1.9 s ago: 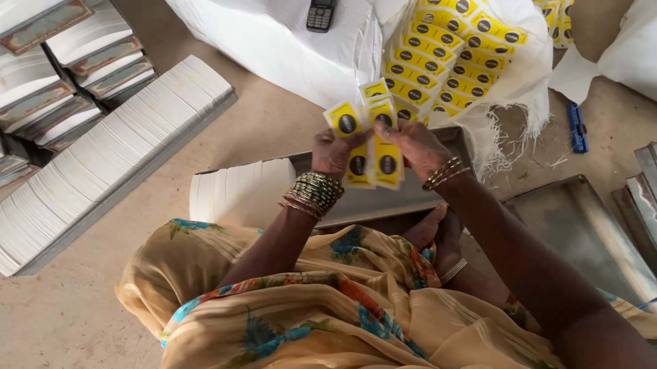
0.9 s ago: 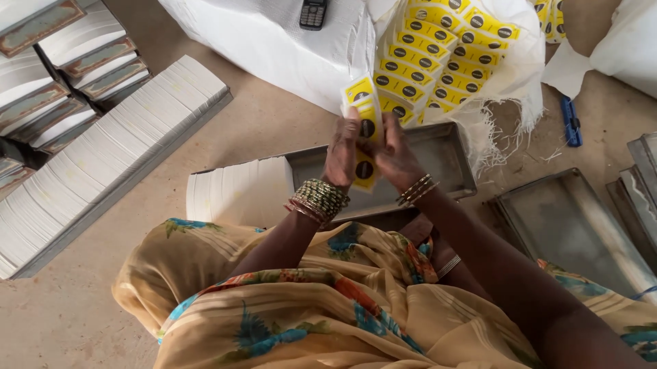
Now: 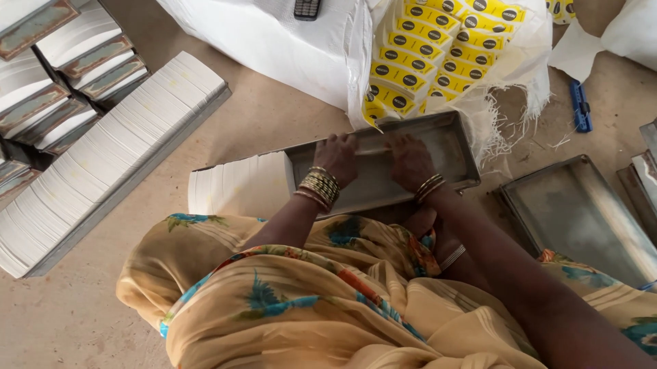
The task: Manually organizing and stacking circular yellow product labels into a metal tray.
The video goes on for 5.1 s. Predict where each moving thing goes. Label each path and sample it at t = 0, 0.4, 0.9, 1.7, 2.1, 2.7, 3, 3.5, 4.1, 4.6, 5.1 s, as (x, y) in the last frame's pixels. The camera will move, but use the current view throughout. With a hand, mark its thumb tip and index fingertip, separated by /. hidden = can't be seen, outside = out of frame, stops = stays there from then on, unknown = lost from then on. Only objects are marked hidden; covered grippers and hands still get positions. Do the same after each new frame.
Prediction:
bundle of yellow labels: (373, 151) (365, 147) (356, 168) (289, 181) (298, 183) hidden hidden hidden hidden hidden hidden
left hand: (351, 160)/(354, 148) (355, 160)/(355, 146) (347, 165)/(352, 159) (288, 103)/(270, 95) (316, 34)/(298, 27) (393, 21)/outside (392, 17)/outside (387, 22)/outside (390, 17)/outside (392, 20)/outside (387, 24)/outside
right hand: (388, 151)/(387, 143) (375, 147)/(374, 133) (363, 171)/(368, 167) (284, 189)/(295, 168) (288, 173)/(297, 148) (399, 91)/(411, 54) (397, 86)/(404, 56) (408, 62)/(421, 44) outside/(464, 2) outside outside

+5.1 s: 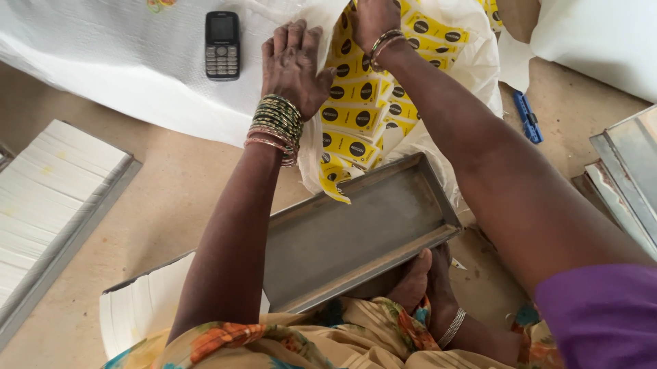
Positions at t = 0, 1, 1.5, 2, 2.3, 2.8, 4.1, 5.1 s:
bundle of yellow labels: (354, 23) (397, 19) (473, 83) (353, 227) (331, 226) (311, 227) (337, 219) (329, 227)
left hand: (330, 73)/(314, 27) (328, 65)/(314, 25) (340, 80)/(308, 48) (324, 221)/(322, 204) (311, 230)/(310, 222) (325, 235)/(323, 216) (313, 225)/(318, 216) (311, 238)/(312, 219)
right hand: (352, 13)/(362, 6) (389, 19)/(407, 31) (497, 85)/(492, 86) (411, 226)/(370, 206) (378, 236)/(367, 233) (310, 278)/(334, 245) (355, 221)/(356, 206) (350, 233)/(343, 216)

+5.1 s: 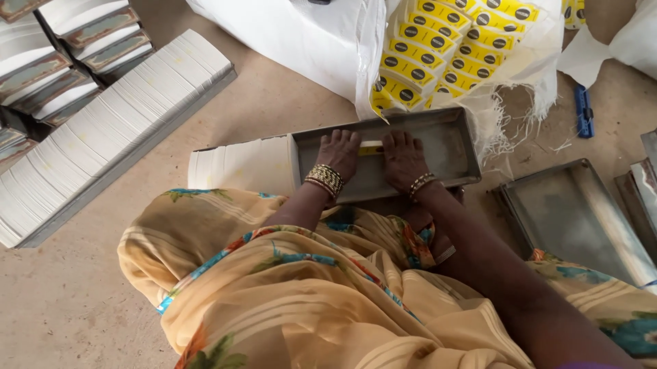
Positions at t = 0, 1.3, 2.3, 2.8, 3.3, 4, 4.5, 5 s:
bundle of yellow labels: (371, 148) (292, 163) (297, 164) (298, 163) (298, 166) (301, 165) (302, 165) (308, 167)
left hand: (353, 154)/(358, 138) (286, 93)/(286, 96) (291, 150)/(288, 136) (287, 149)/(285, 137) (286, 152)/(290, 141) (297, 153)/(290, 139) (300, 144)/(293, 139) (317, 106)/(305, 97)
right hand: (387, 156)/(385, 141) (284, 180)/(299, 165) (296, 194)/(303, 166) (302, 198)/(308, 169) (299, 201)/(303, 174) (302, 200)/(306, 174) (302, 198)/(305, 169) (322, 187)/(327, 169)

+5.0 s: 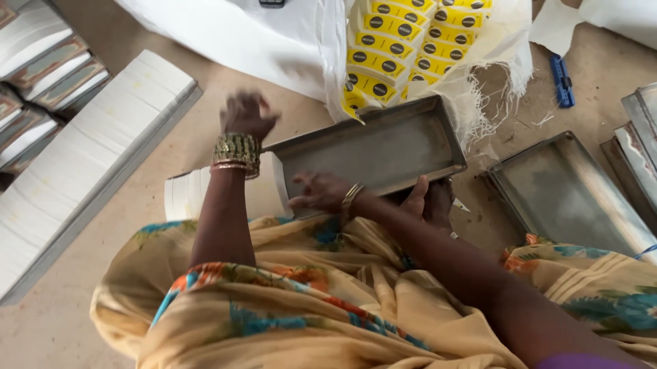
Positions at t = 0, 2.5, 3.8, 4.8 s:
bundle of yellow labels: hidden (475, 60) (400, 59) (355, 88)
right hand: (295, 204)/(300, 183) (509, 17)/(510, 42) (461, 7)/(463, 30) (379, 61)/(373, 48)

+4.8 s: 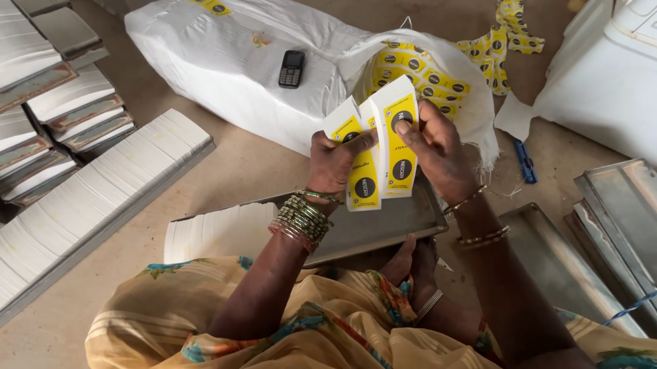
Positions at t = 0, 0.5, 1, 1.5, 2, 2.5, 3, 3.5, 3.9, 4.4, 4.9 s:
bundle of yellow labels: (377, 146) (370, 169) (355, 197) (333, 179) (367, 176) (349, 164) (353, 191) (351, 198) (341, 193) (347, 197) (340, 196)
left hand: (376, 137)/(377, 130) (361, 154)/(358, 147) (350, 181)/(350, 180) (336, 184)/(334, 179) (321, 155)/(328, 162) (348, 157)/(349, 152) (348, 198)/(352, 179) (335, 213)/(337, 191) (342, 206)/(341, 189) (331, 203)/(333, 186) (333, 189)/(326, 175)
right hand: (399, 127)/(394, 117) (379, 150)/(385, 130) (358, 184)/(357, 180) (333, 200)/(345, 188) (398, 143)/(387, 145) (352, 176)/(344, 163) (352, 207)/(353, 185) (366, 207)/(359, 185) (344, 195)/(339, 175) (359, 206)/(357, 192) (343, 204)/(349, 191)

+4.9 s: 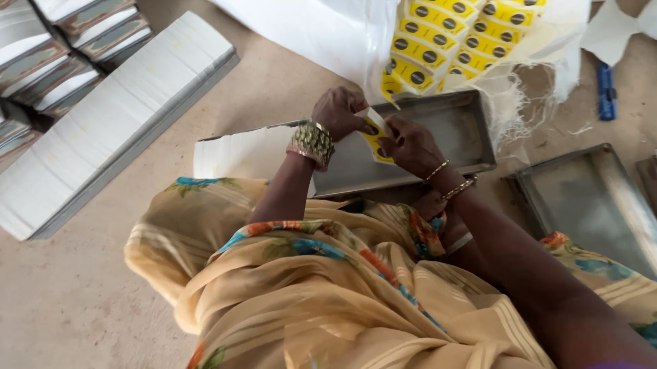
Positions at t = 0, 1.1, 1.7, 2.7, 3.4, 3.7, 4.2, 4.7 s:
bundle of yellow labels: (376, 133) (315, 162) hidden hidden hidden hidden hidden hidden
white-backed bundle of labels: hidden hidden hidden (390, 74) (390, 74) (381, 66) (369, 58) (375, 56)
left hand: (368, 124)/(360, 107) (338, 90)/(325, 73) (385, 78)/(363, 79) (371, 86)/(368, 92) (377, 108)/(366, 105) (376, 107)/(367, 106) (373, 103)/(367, 105) (376, 95)/(368, 95)
right hand: (379, 142)/(386, 128) (363, 100)/(391, 72) (378, 105)/(383, 107) outside (388, 78)/(401, 35) (394, 84)/(393, 38) (385, 69)/(386, 55) (389, 68)/(391, 56)

